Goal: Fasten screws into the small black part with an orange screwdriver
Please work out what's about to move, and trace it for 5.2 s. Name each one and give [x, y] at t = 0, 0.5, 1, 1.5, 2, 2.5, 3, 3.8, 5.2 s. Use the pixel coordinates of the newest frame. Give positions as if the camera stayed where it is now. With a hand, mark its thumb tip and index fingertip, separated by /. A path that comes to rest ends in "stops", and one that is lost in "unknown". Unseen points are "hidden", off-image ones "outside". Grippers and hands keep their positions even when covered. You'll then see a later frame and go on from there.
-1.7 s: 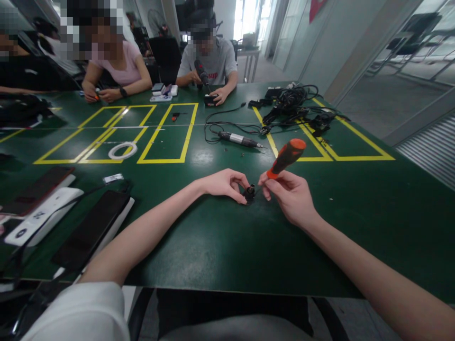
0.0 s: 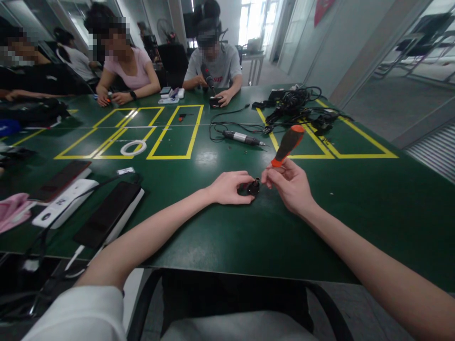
orange and black screwdriver: [280, 157] [274, 159] [278, 161] [282, 161] [275, 159] [275, 158] [277, 159] [276, 158] [271, 155]

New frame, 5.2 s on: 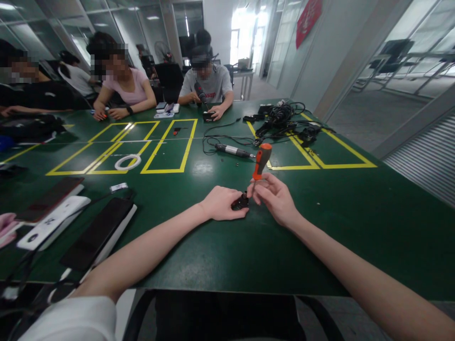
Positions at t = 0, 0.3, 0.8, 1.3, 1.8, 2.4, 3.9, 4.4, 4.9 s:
orange and black screwdriver: [259, 170] [258, 174] [260, 173] [263, 175] [267, 174] [263, 176] [262, 173] stops

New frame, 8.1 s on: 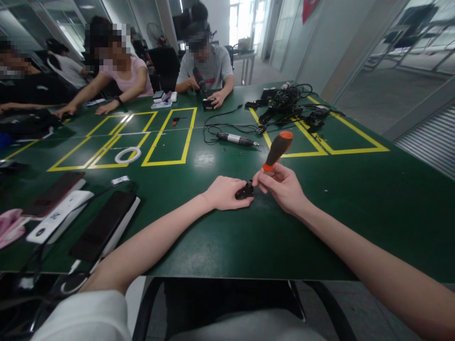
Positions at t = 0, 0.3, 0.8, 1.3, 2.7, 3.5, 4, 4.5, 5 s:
orange and black screwdriver: [271, 161] [265, 163] [275, 162] [266, 159] [261, 165] [262, 173] [265, 167] [272, 167] [272, 164]

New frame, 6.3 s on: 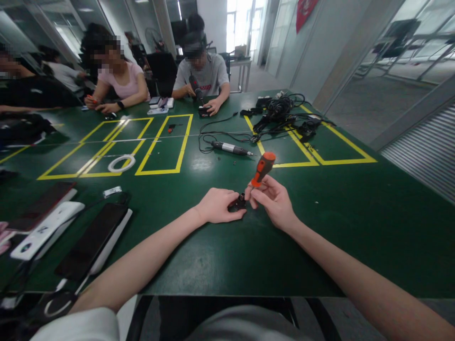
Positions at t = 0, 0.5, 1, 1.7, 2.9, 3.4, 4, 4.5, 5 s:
orange and black screwdriver: [258, 178] [261, 179] [263, 184] [259, 179] [253, 182] [259, 183] [258, 175] [252, 186] [242, 205]
small black part: [237, 203] [237, 203] [237, 203] [238, 203] [238, 204] [238, 204] [238, 203] [236, 190] [237, 198]
left hand: [244, 212]/[233, 207] [244, 212]/[233, 208] [245, 212]/[233, 208] [245, 212]/[234, 207] [245, 212]/[234, 208] [245, 212]/[234, 208] [245, 212]/[235, 207] [242, 197]/[237, 197] [237, 206]/[231, 205]
right hand: [250, 190]/[251, 190] [250, 190]/[249, 190] [251, 193]/[250, 192] [250, 188]/[250, 192] [249, 191]/[248, 192] [248, 191]/[250, 194] [254, 186]/[247, 193] [242, 185]/[252, 197] [240, 203]/[244, 212]

